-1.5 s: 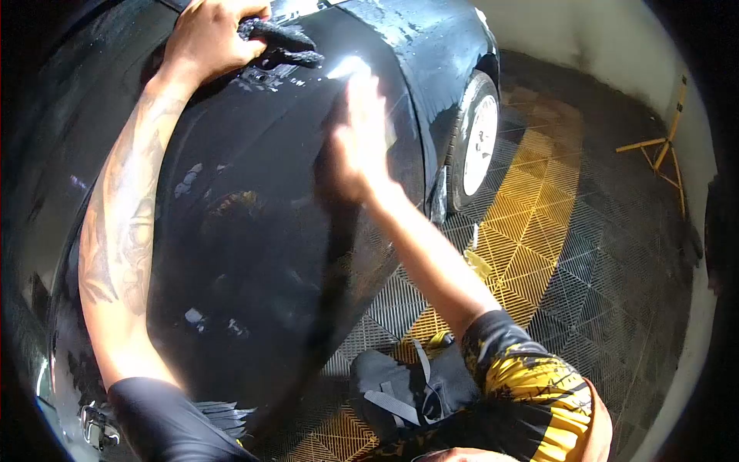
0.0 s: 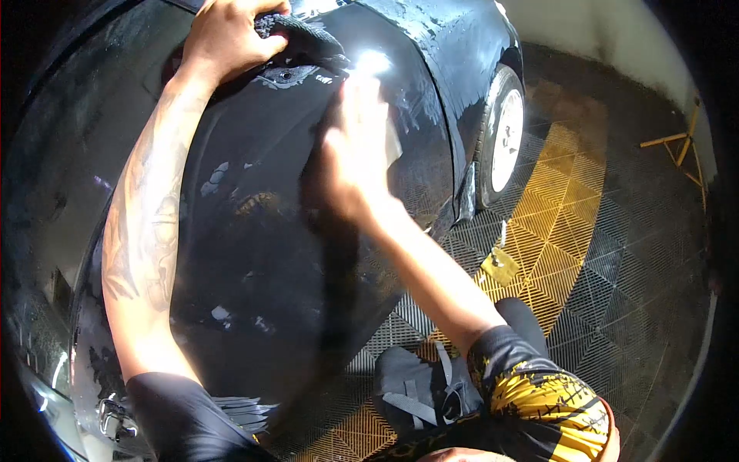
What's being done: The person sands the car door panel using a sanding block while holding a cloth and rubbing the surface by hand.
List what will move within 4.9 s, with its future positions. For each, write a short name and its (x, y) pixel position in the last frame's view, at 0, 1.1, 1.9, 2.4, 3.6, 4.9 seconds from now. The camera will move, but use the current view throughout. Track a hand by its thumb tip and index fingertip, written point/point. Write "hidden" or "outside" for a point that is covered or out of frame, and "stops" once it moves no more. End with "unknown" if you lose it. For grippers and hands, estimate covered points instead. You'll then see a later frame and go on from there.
dark blue-grey cloth: (303, 39) hidden (290, 53) (289, 48) (280, 46) (261, 32)
grey sandpaper sheet: (379, 136) (413, 105) (374, 114) (344, 189) (417, 125) (431, 121)
left hand: (275, 33)/(276, 14) (269, 42)/(272, 14) (262, 47)/(273, 13) (262, 42)/(270, 8) (256, 36)/(259, 18) (248, 34)/(255, 17)
right hand: (323, 151)/(346, 91) (378, 105)/(397, 65) (342, 129)/(374, 76) (309, 197)/(320, 133) (374, 112)/(400, 75) (401, 132)/(414, 90)

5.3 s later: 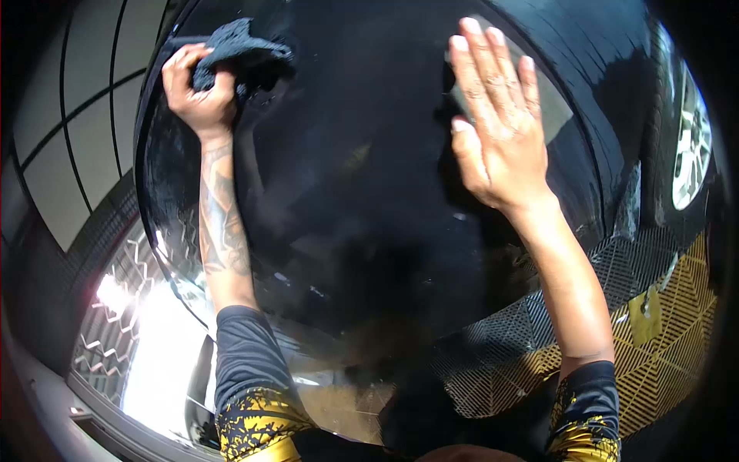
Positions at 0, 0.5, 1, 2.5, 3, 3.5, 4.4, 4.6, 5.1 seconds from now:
dark blue-grey cloth: (234, 51) outside (219, 165) (198, 195) stops
grey sandpaper sheet: (510, 92) (492, 95) (477, 119) (401, 160) (417, 92) (362, 176) (356, 155) (373, 151) (388, 106)
left hand: (220, 60)/(208, 51) outside (259, 205)/(255, 202) (200, 201)/(194, 190) stops
right hand: (463, 119)/(450, 42) (446, 116)/(443, 34) (428, 131)/(428, 53) (356, 155)/(355, 87) (349, 103)/(353, 30) (324, 177)/(318, 111) (312, 169)/(307, 103) (334, 152)/(330, 81) (340, 118)/(334, 49)

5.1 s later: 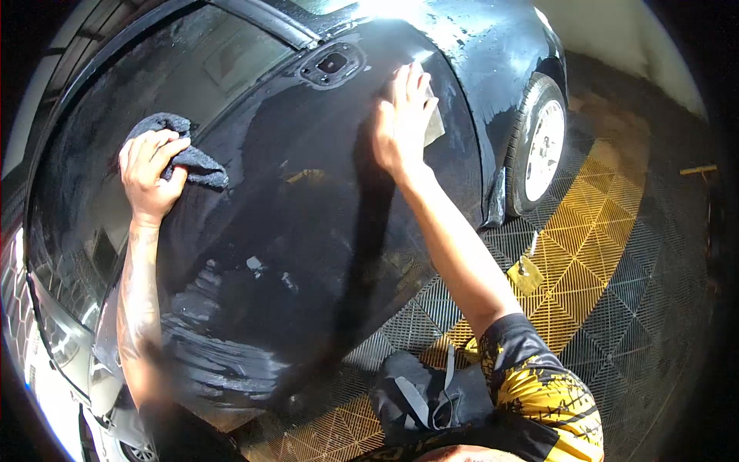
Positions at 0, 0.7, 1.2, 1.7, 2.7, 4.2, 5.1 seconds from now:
dark blue-grey cloth: (179, 151) (178, 153) (178, 152) (181, 152) (275, 67) (169, 149) (167, 151)
grey sandpaper sheet: (419, 113) (363, 146) (394, 158) (428, 119) (413, 144) (419, 131) (413, 138)
left hand: (176, 162)/(183, 141) (177, 160)/(181, 142) (177, 162)/(181, 141) (176, 161)/(182, 140) (370, 86)/(324, 53) (183, 146)/(170, 144) (180, 145)/(167, 146)
right hand: (377, 113)/(399, 74) (315, 167)/(329, 115) (365, 154)/(384, 110) (395, 113)/(417, 75) (373, 155)/(391, 109) (394, 117)/(416, 84) (394, 126)/(407, 87)

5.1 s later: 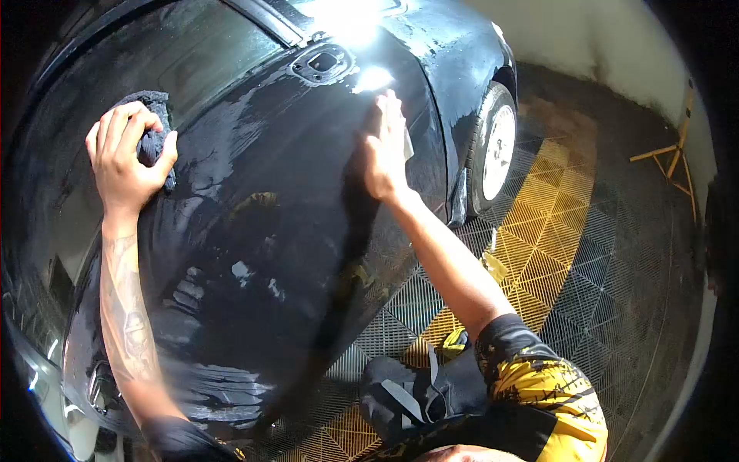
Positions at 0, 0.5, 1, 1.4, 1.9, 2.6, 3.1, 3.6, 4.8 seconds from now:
dark blue-grey cloth: (150, 136) (149, 137) (235, 98) (379, 36) (315, 125) (116, 171) (120, 171) (120, 175) (116, 167)
grey sandpaper sheet: (396, 136) (415, 108) (487, 213) (558, 318) (538, 251) (423, 113) (389, 125) (395, 101) (414, 119)
left hand: (164, 132)/(152, 129) (165, 133)/(153, 128) (266, 115)/(256, 97) (426, 71)/(418, 46) (349, 140)/(355, 123) (131, 168)/(116, 164) (130, 162)/(113, 161) (127, 167)/(110, 163) (123, 165)/(110, 160)
right hand: (378, 125)/(391, 89) (393, 94)/(412, 66) (483, 219)/(482, 205) (556, 324)/(561, 315) (531, 256)/(539, 247) (395, 101)/(413, 76) (379, 125)/(388, 90) (389, 109)/(393, 80) (390, 112)/(404, 80)

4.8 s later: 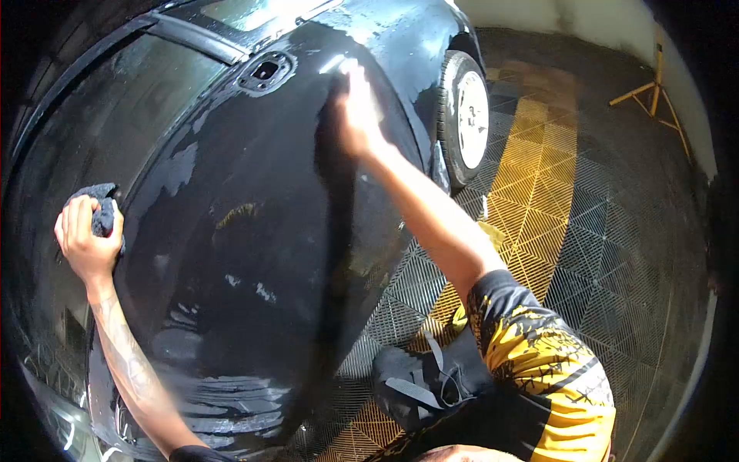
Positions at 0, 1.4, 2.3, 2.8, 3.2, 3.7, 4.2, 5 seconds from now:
grey sandpaper sheet: (365, 104) (354, 125) (333, 117) (351, 129) (364, 102) (353, 115) (327, 141) (318, 139)
right hand: (340, 102)/(347, 68) (327, 120)/(343, 82) (297, 125)/(308, 82) (324, 126)/(336, 87) (334, 103)/(345, 67) (319, 127)/(330, 85) (294, 165)/(297, 112) (288, 167)/(290, 115)

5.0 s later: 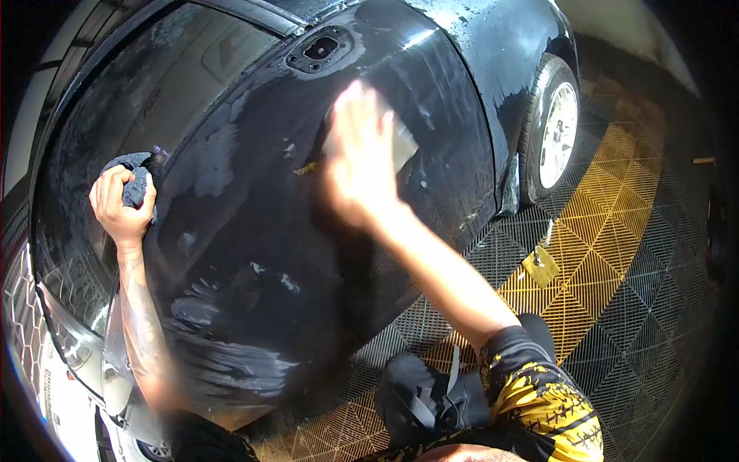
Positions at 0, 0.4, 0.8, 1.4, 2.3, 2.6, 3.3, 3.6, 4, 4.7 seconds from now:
dark blue-grey cloth: (133, 182) (134, 182) (135, 181) (303, 74) (150, 207) (150, 209) (150, 209) (149, 209) (150, 209) (329, 61)
grey sandpaper sheet: (375, 136) (366, 116) (411, 156) (421, 146) (417, 143) (339, 153) (427, 76) (342, 150) (350, 121) (400, 149)
left hand: (144, 176)/(130, 177) (143, 176)/(130, 177) (144, 175)/(131, 177) (333, 110)/(347, 85) (167, 213)/(155, 210) (166, 213)/(154, 210) (166, 211)/(153, 208) (165, 211)/(152, 209) (166, 212)/(152, 211) (367, 77)/(364, 55)
right hand: (337, 161)/(345, 103) (316, 151)/(329, 91) (367, 179)/(387, 124) (385, 163)/(405, 113) (376, 160)/(392, 105) (316, 173)/(315, 113) (386, 70)/(403, 30) (313, 176)/(310, 115) (318, 140)/(321, 83) (377, 186)/(387, 134)

